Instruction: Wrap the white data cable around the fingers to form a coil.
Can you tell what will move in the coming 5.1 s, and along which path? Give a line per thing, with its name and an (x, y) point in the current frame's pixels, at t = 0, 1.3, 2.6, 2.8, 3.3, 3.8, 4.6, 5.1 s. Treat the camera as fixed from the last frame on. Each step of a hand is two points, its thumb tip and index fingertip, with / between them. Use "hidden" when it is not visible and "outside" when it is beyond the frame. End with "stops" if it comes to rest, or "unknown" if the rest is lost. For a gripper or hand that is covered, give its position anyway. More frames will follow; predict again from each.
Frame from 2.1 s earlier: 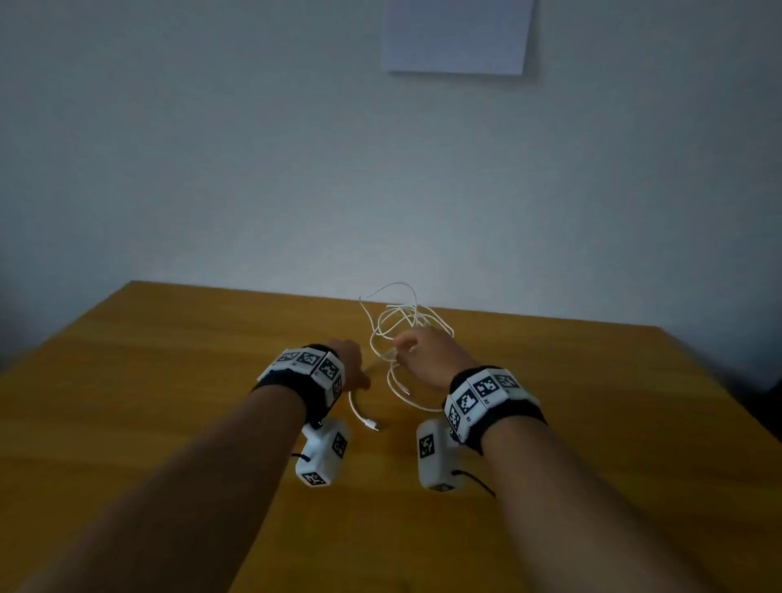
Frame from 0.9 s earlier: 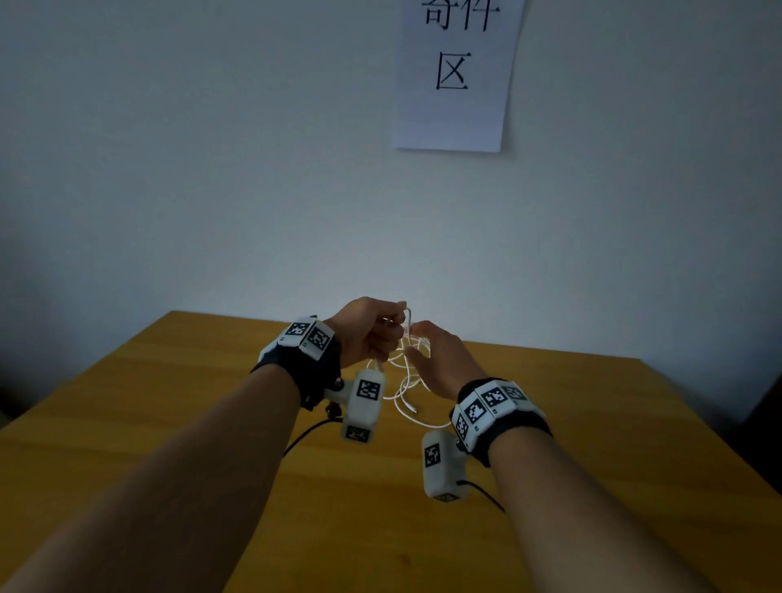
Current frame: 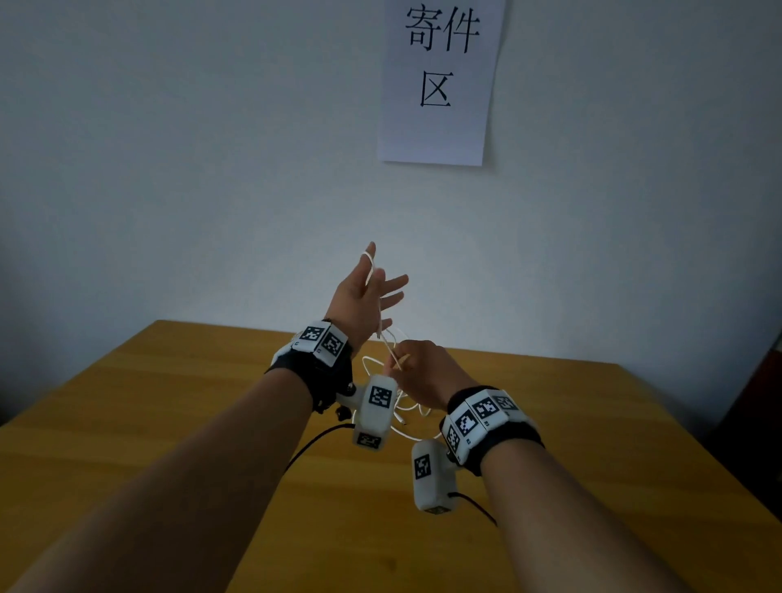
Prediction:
white data cable: (391, 355) (446, 413) (409, 418) (404, 405) (407, 418) stops
left hand: (378, 264)/(370, 242) (380, 301)/(360, 325) (365, 285)/(352, 312) (388, 292)/(368, 306) (402, 277)/(393, 293) (406, 271)/(391, 276) (400, 303)/(366, 340) (402, 297)/(374, 313)
right hand: (390, 365)/(388, 375) (437, 353)/(433, 345) (428, 353)/(426, 330) (398, 342)/(396, 339) (410, 325)/(399, 347) (390, 374)/(377, 375) (413, 352)/(412, 367) (425, 321)/(428, 357)

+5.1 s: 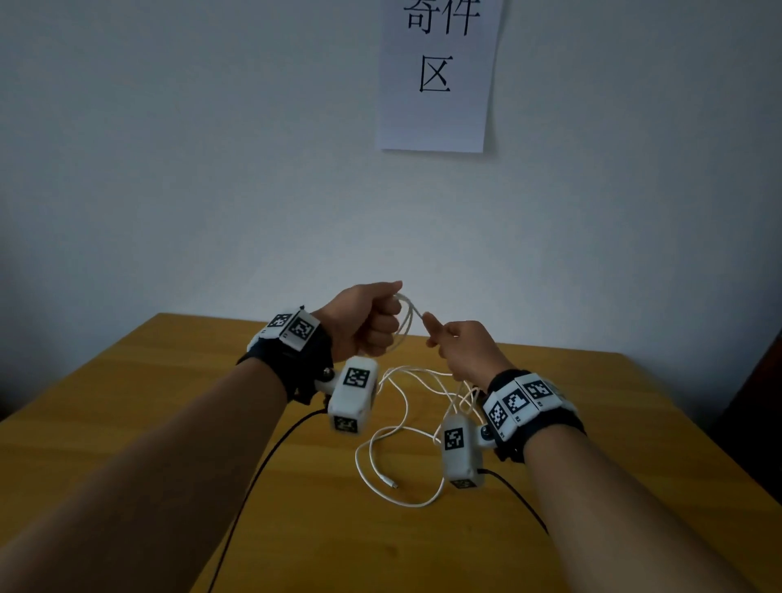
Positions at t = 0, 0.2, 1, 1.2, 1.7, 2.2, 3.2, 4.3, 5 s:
white data cable: (406, 410) (409, 407) (396, 367) (392, 395) (406, 417) (412, 395) (400, 328) (413, 392) (408, 318)
left hand: (401, 286)/(372, 302) (396, 269)/(376, 286) (417, 275)/(419, 300) (417, 307)/(425, 326) (402, 317)/(388, 359) (416, 300)/(385, 309) (414, 256)/(408, 283) (419, 313)/(385, 326) (395, 253)/(394, 272)
right hand: (424, 310)/(428, 346) (422, 310)/(412, 345) (391, 383)/(387, 396) (391, 364)/(384, 383) (416, 334)/(413, 350) (429, 301)/(423, 326) (394, 354)/(384, 365) (411, 320)/(420, 330) (413, 327)/(415, 363)

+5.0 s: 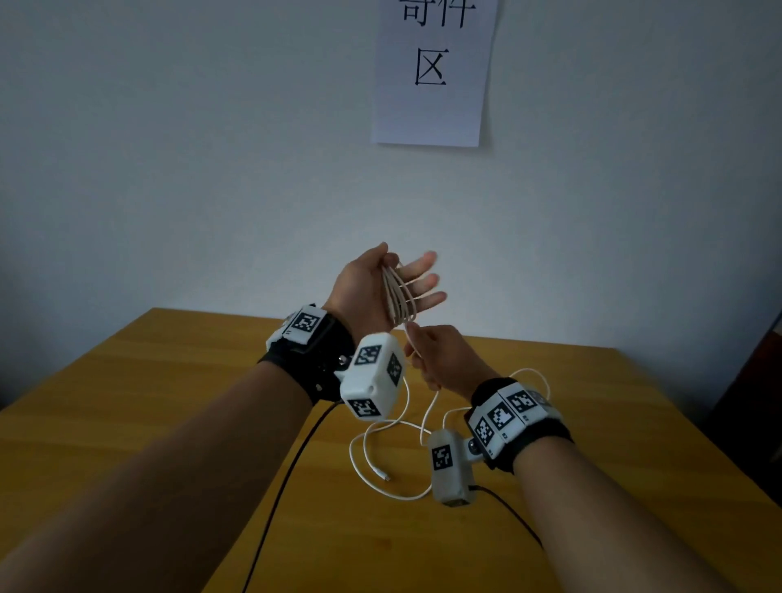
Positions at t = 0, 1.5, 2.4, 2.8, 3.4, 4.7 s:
white data cable: (402, 312) (415, 357) (368, 299) (403, 377) (419, 326) (401, 425)
left hand: (390, 247)/(388, 265) (415, 295)/(391, 316) (419, 296)/(395, 322) (429, 318)/(392, 364) (408, 273)/(382, 297) (411, 327)/(394, 355)
right hand: (407, 320)/(409, 357) (433, 309)/(422, 325) (391, 358)/(392, 371) (405, 347)/(407, 344) (435, 312)/(416, 354) (406, 350)/(423, 373)

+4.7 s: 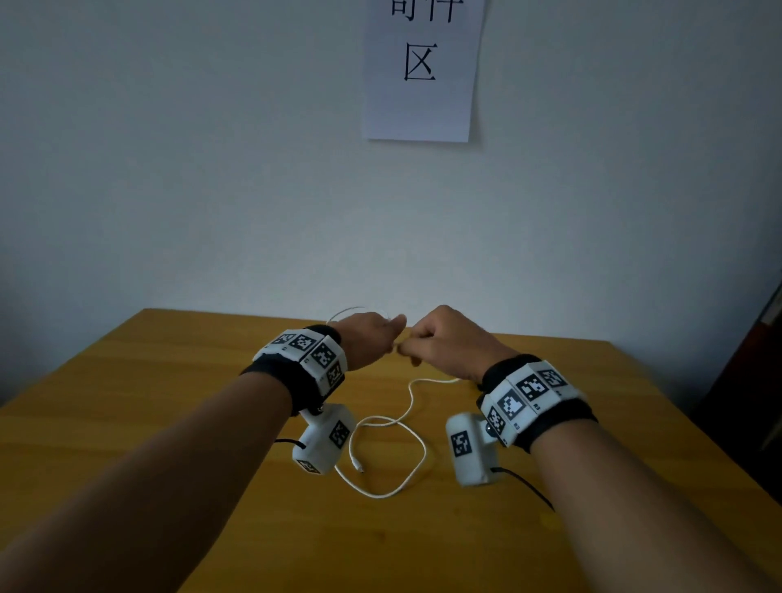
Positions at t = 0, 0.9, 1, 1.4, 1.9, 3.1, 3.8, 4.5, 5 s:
white data cable: (393, 418) (399, 301) (396, 300) (350, 294) (389, 361) (352, 295) (406, 342) (390, 297) (355, 311)
left hand: (403, 321)/(386, 349) (389, 249)/(400, 269) (392, 250)/(405, 270) (392, 306)/(385, 325) (408, 320)/(372, 342) (395, 309)/(378, 322) (411, 304)/(379, 319) (386, 254)/(400, 278) (390, 331)/(381, 351)
right hand: (398, 344)/(414, 366) (394, 330)/(390, 347) (385, 344)/(380, 339) (391, 349)/(390, 353) (418, 314)/(425, 321) (400, 352)/(392, 361) (423, 313)/(422, 343) (383, 362)/(393, 377) (393, 353)/(396, 362)

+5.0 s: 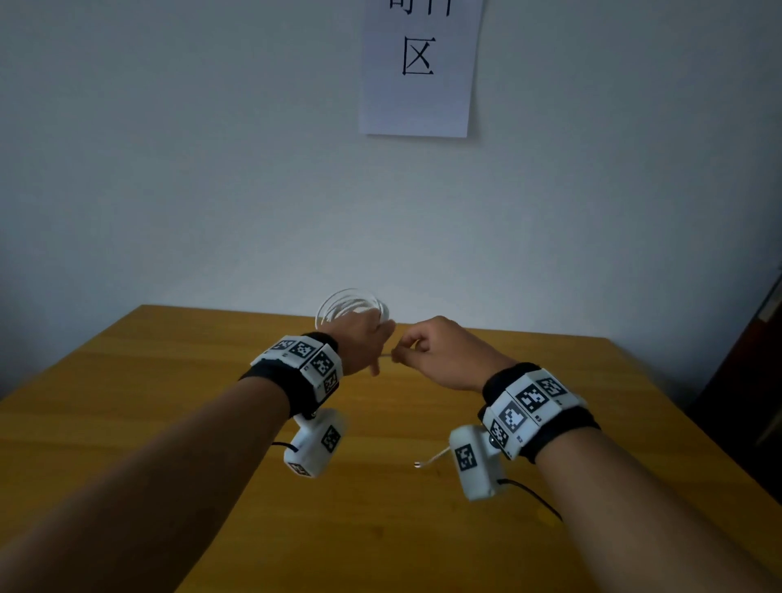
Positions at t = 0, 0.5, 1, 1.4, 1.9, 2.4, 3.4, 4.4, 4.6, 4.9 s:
white data cable: (352, 307) (403, 353) (409, 302) (364, 280) (365, 315) (409, 348) (408, 350) (414, 337) (412, 340) (413, 344)
left hand: (387, 327)/(378, 348) (415, 312)/(378, 339) (397, 259)/(392, 285) (403, 277)/(399, 296) (398, 337)/(384, 350) (425, 322)/(394, 353) (401, 311)/(411, 339) (403, 318)/(403, 336) (400, 321)/(399, 338) (401, 326)/(400, 340)
right hand: (390, 349)/(393, 358) (421, 316)/(421, 336) (409, 337)/(399, 357) (390, 376)/(379, 374) (408, 361)/(400, 363) (424, 316)/(416, 332) (423, 322)/(411, 337) (446, 319)/(437, 336) (470, 336)/(466, 338) (482, 361)/(479, 347)

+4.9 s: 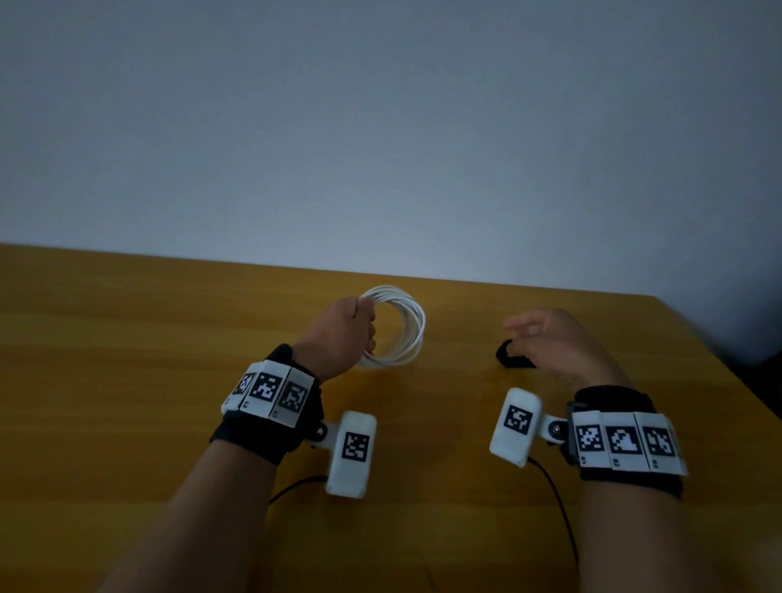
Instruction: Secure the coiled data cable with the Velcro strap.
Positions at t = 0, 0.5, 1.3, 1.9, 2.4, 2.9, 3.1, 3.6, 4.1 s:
black Velcro strap: (510, 356) (489, 366) (459, 336) (508, 308) (508, 296) (476, 312) (458, 316) (452, 321) (434, 307)
left hand: (374, 293)/(370, 320) (382, 302)/(379, 330) (379, 301)/(378, 329) (379, 301)/(377, 330) (379, 300)/(378, 329) (379, 302)/(377, 330) (380, 301)/(377, 330) (380, 300)/(379, 330) (387, 300)/(386, 332)
right hand: (502, 348)/(497, 325) (487, 360)/(477, 345) (451, 342)/(454, 331) (444, 321)/(464, 333) (476, 300)/(460, 338) (456, 315)/(454, 339) (452, 307)/(442, 320) (441, 307)/(463, 297) (439, 298)/(441, 287)

